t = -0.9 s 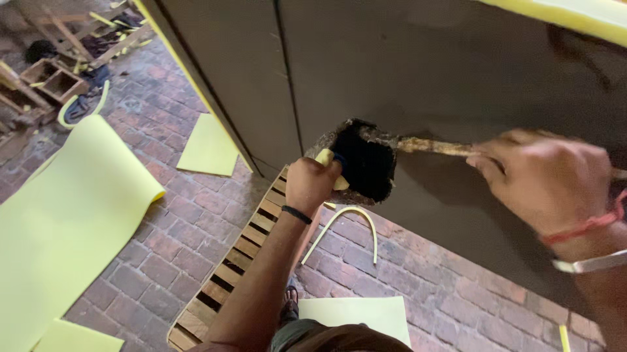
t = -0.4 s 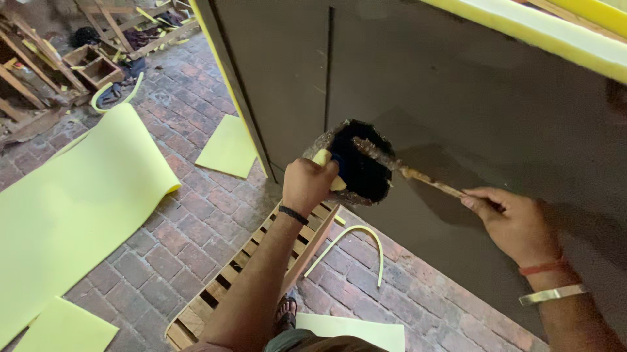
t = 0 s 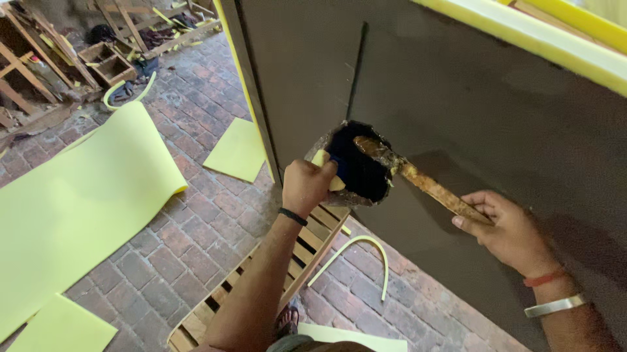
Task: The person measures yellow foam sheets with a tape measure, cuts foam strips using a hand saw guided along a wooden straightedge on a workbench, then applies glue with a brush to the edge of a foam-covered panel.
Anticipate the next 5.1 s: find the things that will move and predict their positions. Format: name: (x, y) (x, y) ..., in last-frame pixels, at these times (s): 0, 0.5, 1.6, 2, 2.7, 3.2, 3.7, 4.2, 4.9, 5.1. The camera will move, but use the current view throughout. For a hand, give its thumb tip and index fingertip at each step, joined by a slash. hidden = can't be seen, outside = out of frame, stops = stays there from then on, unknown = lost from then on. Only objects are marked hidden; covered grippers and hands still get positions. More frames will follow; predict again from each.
glue-crusted dark blue container: (353, 164) (341, 134) (323, 122) (312, 135) (353, 159) (367, 168) (392, 185) (425, 204) (449, 215) (464, 226)
wooden glue stick brush: (431, 186) (475, 150) (380, 43) (428, 105) (439, 120) (483, 147) (596, 240) (615, 244) outside (593, 242)
left hand: (332, 162)/(328, 183) (324, 133)/(322, 155) (305, 120)/(305, 141) (291, 133)/(291, 154) (329, 153)/(324, 174) (344, 161)/(340, 179) (370, 171)/(362, 193) (406, 185)/(395, 204) (428, 196)/(414, 214) (444, 205)/(431, 223)
right hand: (454, 220)/(457, 204) (484, 164)/(481, 160) (403, 74)/(408, 60) (439, 141)/(441, 135) (455, 160)/(460, 155) (498, 191)/(505, 186) (560, 265)/(581, 271) (571, 264)/(591, 267) (625, 301)/(617, 297) (596, 285)/(591, 278)

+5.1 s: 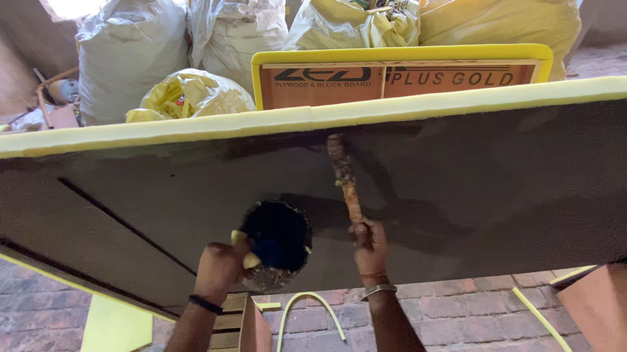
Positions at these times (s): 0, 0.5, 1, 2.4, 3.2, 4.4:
glue-crusted dark blue container: (274, 244) (282, 242) (180, 265) (258, 291) (417, 294) (461, 223)
wooden glue stick brush: (350, 193) (368, 190) (223, 177) (305, 291) (528, 290) (581, 237)
left hand: (248, 242)/(250, 262) (253, 241)/(259, 254) (152, 278)/(160, 297) (252, 299)/(239, 319) (393, 301)/(388, 323) (434, 228)/(440, 253)
right hand: (370, 218)/(368, 214) (375, 222)/(374, 216) (254, 199)/(253, 193) (295, 305)/(300, 301) (601, 320)/(580, 306) outside

